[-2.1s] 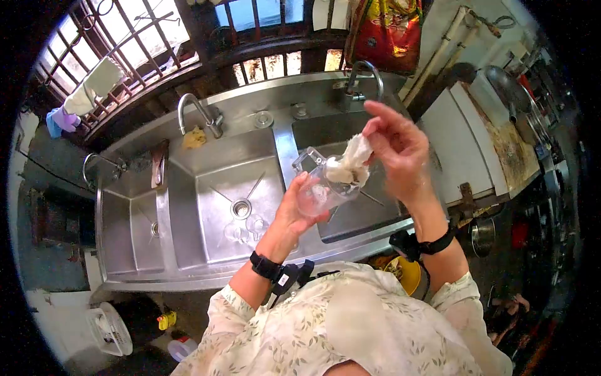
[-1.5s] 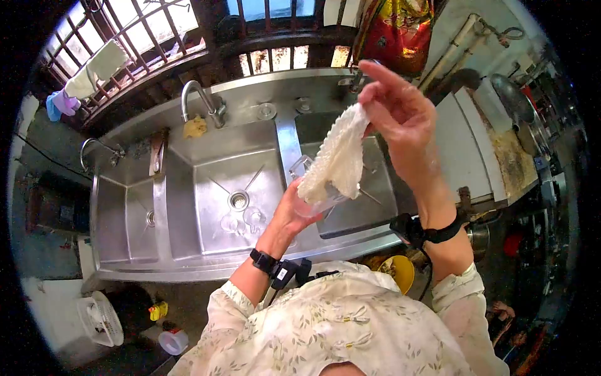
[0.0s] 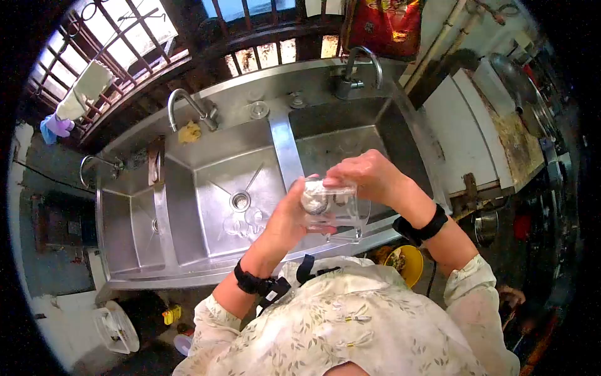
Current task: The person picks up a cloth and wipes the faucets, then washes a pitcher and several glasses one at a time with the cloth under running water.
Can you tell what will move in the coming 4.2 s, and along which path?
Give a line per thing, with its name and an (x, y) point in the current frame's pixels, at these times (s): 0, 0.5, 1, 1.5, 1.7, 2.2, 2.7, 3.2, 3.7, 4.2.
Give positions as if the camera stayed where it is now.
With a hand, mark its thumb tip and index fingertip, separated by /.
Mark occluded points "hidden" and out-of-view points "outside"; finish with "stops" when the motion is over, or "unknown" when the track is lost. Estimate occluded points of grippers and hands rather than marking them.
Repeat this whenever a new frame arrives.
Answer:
white dishcloth with scouring pad: (316, 196) (331, 190) (316, 201) (313, 192) (322, 188) (322, 183) (333, 207) (342, 172) (309, 164) (261, 181)
clear glass mug with handle: (331, 206) (321, 188) (322, 203) (319, 192) (321, 189) (323, 206) (307, 181) (337, 147) (285, 161) (250, 181)
left hand: (295, 175)/(317, 173) (310, 199)/(291, 167) (319, 212)/(306, 173) (296, 177)/(295, 158) (300, 184)/(297, 154) (305, 178)/(311, 164) (289, 168)/(285, 159) (344, 137)/(332, 119) (259, 153)/(262, 150) (183, 214)/(188, 213)
right hand: (335, 185)/(334, 175) (341, 181)/(355, 173) (327, 196)/(311, 194) (328, 207)/(299, 203) (335, 190)/(313, 173) (336, 189)/(315, 173) (334, 176)/(320, 179) (341, 150)/(332, 151) (299, 155)/(297, 158) (251, 178)/(254, 174)

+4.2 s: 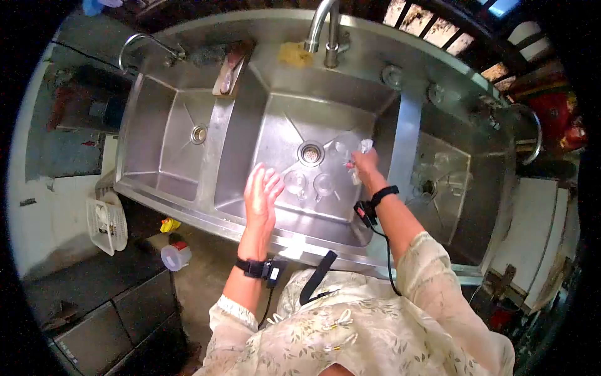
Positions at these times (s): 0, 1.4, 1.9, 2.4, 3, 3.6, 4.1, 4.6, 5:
white dishcloth with scouring pad: (360, 158) (465, 222) (465, 224) (478, 231) (498, 225) (511, 231) (510, 239) (521, 243) (498, 234)
clear glass mug with handle: (345, 149) (345, 170) stops
clear glass mug with handle: hidden (419, 149) (422, 160) (476, 185) (500, 219) (524, 220) (507, 229) (507, 228) (499, 204)
left hand: (259, 168)/(261, 162) (410, 150)/(410, 134) (419, 158)/(414, 155) (473, 179)/(466, 177) (497, 222)/(497, 216) (533, 220)/(540, 202) (514, 214)/(512, 195) (518, 224)/(514, 195) (510, 186)/(498, 180)
right hand: (351, 149)/(355, 145) (463, 224)/(461, 220) (463, 224)/(461, 222) (480, 232)/(475, 227) (504, 218)/(498, 209) (509, 237)/(512, 220) (511, 258)/(507, 221) (541, 253)/(522, 213) (492, 244)/(498, 224)

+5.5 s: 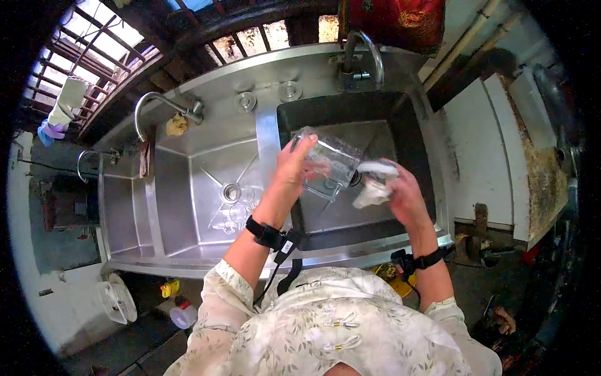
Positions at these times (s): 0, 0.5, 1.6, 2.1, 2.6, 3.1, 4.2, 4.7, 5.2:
white dishcloth with scouring pad: (374, 182) (339, 176) (340, 170) (345, 158) (344, 152) (333, 171) (349, 152) (331, 186) (315, 168)
clear glass mug with handle: (328, 162) (343, 175) (340, 166) (337, 168) (330, 162) (316, 177) (312, 187) (306, 190) (298, 199)
left hand: (313, 136)/(311, 138) (336, 155)/(331, 138) (328, 151)/(326, 123) (319, 141)/(325, 133) (320, 151)/(307, 122) (324, 196)/(310, 165) (285, 172)/(302, 173) (293, 176)/(291, 170) (284, 185)/(284, 182)
right hand: (387, 179)/(378, 160) (328, 175)/(319, 163) (350, 169)/(331, 145) (355, 162)/(346, 143) (362, 143)/(341, 137) (347, 171)/(329, 162) (344, 161)/(345, 149) (324, 206)/(318, 191) (307, 185)/(308, 169)

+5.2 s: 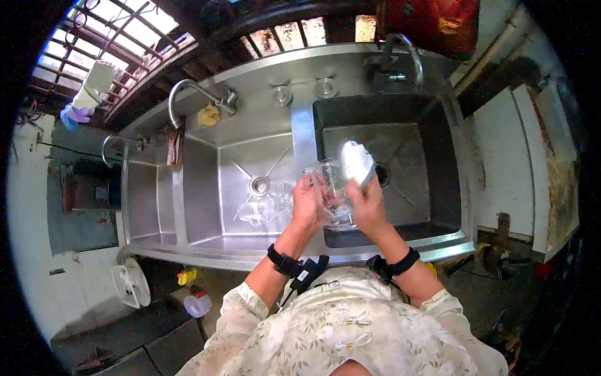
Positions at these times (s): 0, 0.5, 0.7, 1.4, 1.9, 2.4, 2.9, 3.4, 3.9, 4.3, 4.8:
white dishcloth with scouring pad: (357, 164) (306, 188) (298, 179) (379, 203) (383, 190) (382, 162) (384, 157) (387, 159) (391, 142) (382, 174) (395, 181)
clear glass mug with handle: (335, 195) (280, 174) (246, 166) (233, 185) (236, 196) stops
clear glass mug with handle: hidden hidden (383, 145) (383, 145) (383, 145) (383, 145) (380, 149) (382, 154) (375, 140) (372, 151) (376, 171)
left hand: (323, 180)/(323, 176) (253, 170)/(255, 172) (225, 166)/(226, 169) (223, 180)/(226, 184) (231, 202)/(232, 201) (250, 175)/(244, 169) (352, 162)/(353, 157) (378, 151)/(377, 148) (368, 134)/(359, 130) (375, 143)/(363, 134) (372, 170)/(376, 142)
right hand: (349, 181)/(349, 165) (311, 181)/(306, 178) (313, 165)/(296, 163) (397, 192)/(384, 188) (392, 178)/(388, 178) (384, 152)/(388, 140) (386, 148)/(387, 146) (389, 146)/(391, 146) (387, 138)/(390, 137) (395, 155)/(386, 159) (425, 156)/(390, 160)

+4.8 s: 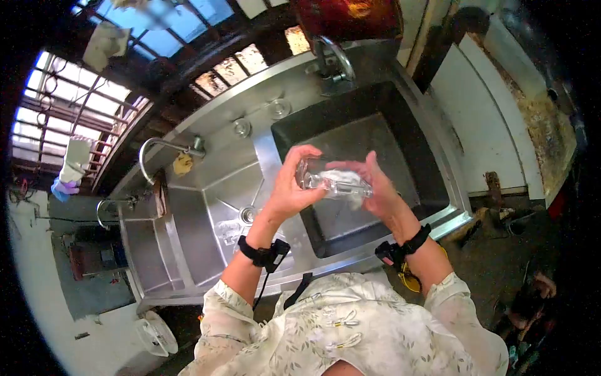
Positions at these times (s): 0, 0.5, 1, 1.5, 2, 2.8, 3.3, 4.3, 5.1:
white dishcloth with scouring pad: (343, 182) (274, 238) (298, 248) (278, 239) (311, 231) (336, 189) (294, 237) (307, 224) (316, 174)
clear glass mug with handle: (331, 177) (295, 212) (279, 221) (282, 243) (280, 223) (283, 206) (301, 231) (309, 214) (308, 193)
left hand: (319, 179)/(315, 152) (273, 207)/(269, 186) (248, 217)/(255, 203) (250, 226)/(272, 219) (242, 258)/(250, 208) (263, 198)/(252, 169) (272, 223)/(271, 195) (288, 196)/(295, 184) (281, 189)/(281, 183)
right hand: (365, 149)/(333, 164) (282, 267)/(264, 216) (315, 262)/(290, 237) (289, 257)/(261, 229) (293, 211)/(288, 197) (329, 206)/(338, 203) (308, 258)/(290, 233) (325, 263)/(293, 220) (310, 180)/(312, 169)

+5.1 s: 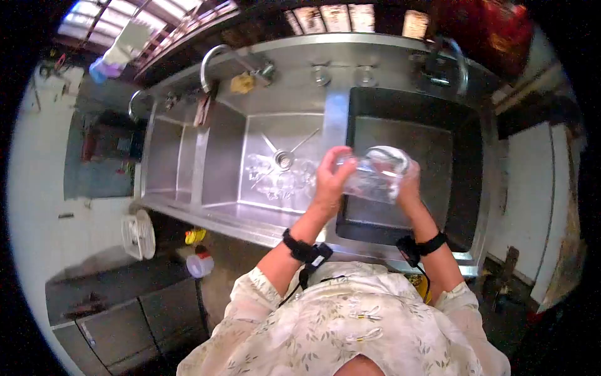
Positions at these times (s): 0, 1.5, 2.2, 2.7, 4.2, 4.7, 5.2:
white dishcloth with scouring pad: (387, 162) (318, 134) (342, 119) (444, 150) (420, 180) (396, 199) (417, 191)
clear glass mug with handle: (373, 177) (306, 140) (305, 146) stops
clear glass mug with handle: hidden (434, 159) (434, 159) (434, 159) (406, 184) (405, 168) (408, 153)
left hand: (351, 160)/(350, 152) (221, 171)/(225, 169) (277, 144)/(278, 138) (342, 161)/(337, 153) (408, 155)/(406, 140) (382, 154)/(391, 133) (400, 186)/(401, 124)
right hand: (379, 164)/(384, 155) (309, 135)/(321, 131) (346, 117)/(355, 109) (440, 149)/(446, 143) (416, 206)/(402, 156) (444, 198)/(399, 160) (428, 193)/(409, 155)

